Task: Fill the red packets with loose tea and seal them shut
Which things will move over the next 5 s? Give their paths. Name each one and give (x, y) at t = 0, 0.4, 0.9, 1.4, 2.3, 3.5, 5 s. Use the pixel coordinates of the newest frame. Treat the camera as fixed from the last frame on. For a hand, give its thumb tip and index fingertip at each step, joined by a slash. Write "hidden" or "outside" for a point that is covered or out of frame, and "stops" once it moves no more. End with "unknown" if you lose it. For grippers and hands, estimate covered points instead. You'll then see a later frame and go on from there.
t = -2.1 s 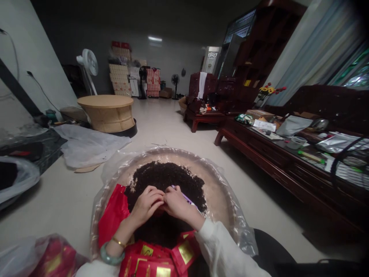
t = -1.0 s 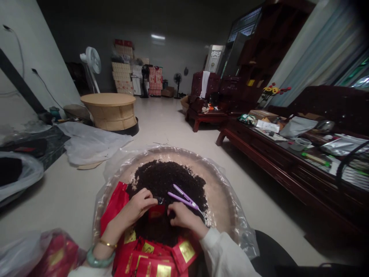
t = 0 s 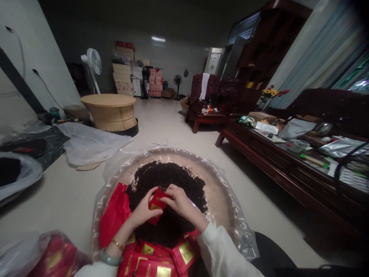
purple handheld heat sealer: (193, 204) (193, 204) (182, 197) (179, 198) stops
red packet with gold label: (156, 206) (164, 216) (162, 210) (163, 213) (163, 217) (161, 222) outside
left hand: (163, 210)/(161, 190) (172, 221)/(170, 209) (167, 210)/(166, 207) (169, 214)/(167, 211) (171, 217)/(169, 213) (168, 207)/(171, 210) (196, 270)/(192, 257)
right hand: (161, 199)/(161, 201) (164, 193)/(166, 194) (179, 203)/(179, 192) (174, 196)/(172, 196) (169, 199)/(169, 197) (167, 205)/(164, 200) (173, 205)/(174, 194)

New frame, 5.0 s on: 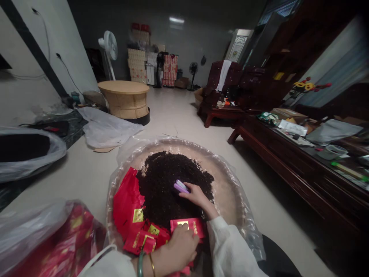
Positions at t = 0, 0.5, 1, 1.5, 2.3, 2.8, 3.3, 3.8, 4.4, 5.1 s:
red packet with gold label: (181, 268) (182, 262) (174, 247) stops
red packet with gold label: hidden hidden hidden hidden hidden hidden hidden hidden (153, 218) (156, 205)
red packet with gold label: hidden hidden hidden (130, 216) (156, 213) (136, 217) (133, 204) (135, 201) stops
left hand: (198, 256)/(194, 243) (201, 245)/(195, 233) (153, 213)/(153, 209) (134, 216)/(135, 204) (153, 190)/(158, 185) (133, 197)/(136, 189) (139, 210)/(143, 212) (142, 224)/(145, 223) (149, 210)/(156, 206) (146, 192)/(150, 193)
right hand: (180, 195)/(181, 184) (180, 192)/(180, 181) (164, 207)/(162, 209) (171, 200)/(167, 198) (170, 206)/(165, 200) (162, 210)/(158, 205) (163, 211)/(158, 208) (163, 211)/(158, 209) (164, 207)/(159, 207) (161, 216)/(161, 208)

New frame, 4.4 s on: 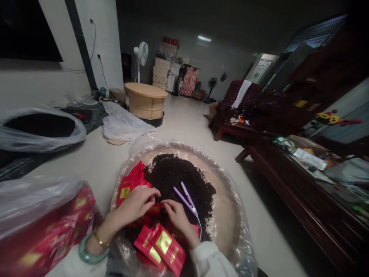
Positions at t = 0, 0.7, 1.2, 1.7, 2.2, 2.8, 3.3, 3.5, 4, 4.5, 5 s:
red packet with gold label: (153, 211) (158, 199) (169, 196) (171, 200) (170, 194) (162, 185) (161, 186) (162, 187) (162, 187) (160, 188) (160, 189)
left hand: (152, 201)/(159, 199) (153, 184)/(156, 186) (167, 200)/(168, 192) (171, 203)/(173, 197) (169, 205)/(174, 187) (162, 186)/(161, 176) (162, 187)/(159, 181) stops
right hand: (164, 204)/(159, 203) (160, 211)/(161, 204) (181, 193)/(181, 187) (181, 193)/(178, 194) (174, 194)/(175, 198) (164, 207)/(165, 189) (169, 214)/(166, 203) (173, 201)/(170, 194) (172, 179)/(168, 170) (169, 200)/(168, 192) (174, 201)/(170, 197)

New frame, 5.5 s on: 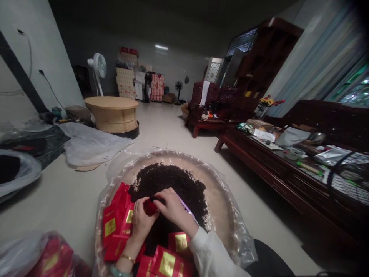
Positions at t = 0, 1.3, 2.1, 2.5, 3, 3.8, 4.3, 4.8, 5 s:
purple handheld heat sealer: (184, 205) hidden (176, 201) (172, 204) (178, 198) (181, 208) stops
red packet with gold label: (150, 207) (166, 216) (164, 217) (164, 220) (160, 219) (158, 234) (150, 242) (155, 267) (150, 269)
left hand: (156, 207)/(149, 199) (169, 219)/(167, 211) (168, 219)/(166, 214) (162, 204)/(166, 207) (162, 202)/(162, 205) (165, 206)/(166, 215) (158, 246)/(159, 240) (162, 271)/(158, 247) (154, 234)/(152, 233)
right hand: (154, 203)/(152, 200) (172, 191)/(171, 192) (176, 206)/(173, 201) (173, 208)/(169, 205) (179, 202)/(179, 197) (161, 211)/(165, 212) (165, 220)/(172, 223) (161, 234)/(160, 237) (159, 231)/(157, 236)

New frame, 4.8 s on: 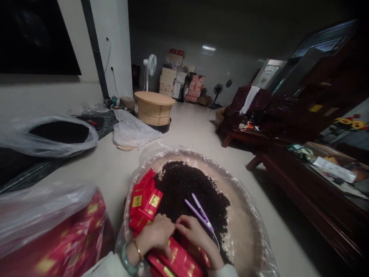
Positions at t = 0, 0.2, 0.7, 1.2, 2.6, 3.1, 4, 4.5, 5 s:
red packet with gold label: (174, 253) (172, 253) (172, 253) (172, 253) (178, 254) (181, 249) (196, 256) stops
red packet with gold label: hidden hidden hidden hidden hidden (167, 257) (179, 217) (188, 208) (186, 202)
left hand: (172, 260)/(171, 237) (171, 223)/(168, 222) (143, 256)/(147, 252) outside/(162, 249) (143, 247)/(156, 233) (164, 236)/(164, 239) (181, 209)/(186, 211) (185, 203)/(187, 192) (177, 198)/(174, 195)
right hand: (177, 226)/(175, 229) (175, 223)/(173, 227) (175, 222)/(173, 227) (173, 231)/(171, 236) (168, 268)/(166, 237) (177, 255)/(172, 240) (181, 224)/(178, 216) (200, 209)/(194, 211) (201, 209)/(198, 214)

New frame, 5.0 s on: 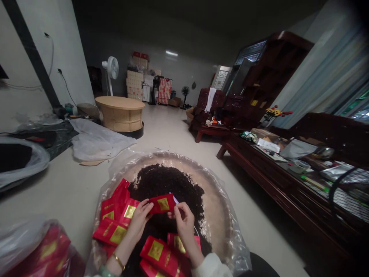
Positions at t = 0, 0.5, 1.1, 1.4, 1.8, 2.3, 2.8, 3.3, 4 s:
red packet with gold label: (161, 204) (162, 206) (160, 219) (148, 227) (154, 224) (153, 213) (153, 232) (154, 246) (151, 230)
left hand: (152, 203)/(150, 200) (155, 196)/(150, 195) (160, 207)/(166, 204) (161, 208)/(154, 214) (161, 204)/(159, 202) (156, 224)/(160, 200) (160, 246)/(150, 239) (154, 254)/(148, 252) (154, 209)/(148, 209)
right hand: (175, 206)/(173, 211) (169, 216)/(172, 221) (164, 216)/(158, 200) (158, 218)/(160, 213) (156, 219)/(163, 216) (154, 219)/(160, 218) (155, 238)/(155, 240) (163, 244)/(158, 250) (163, 210)/(161, 214)

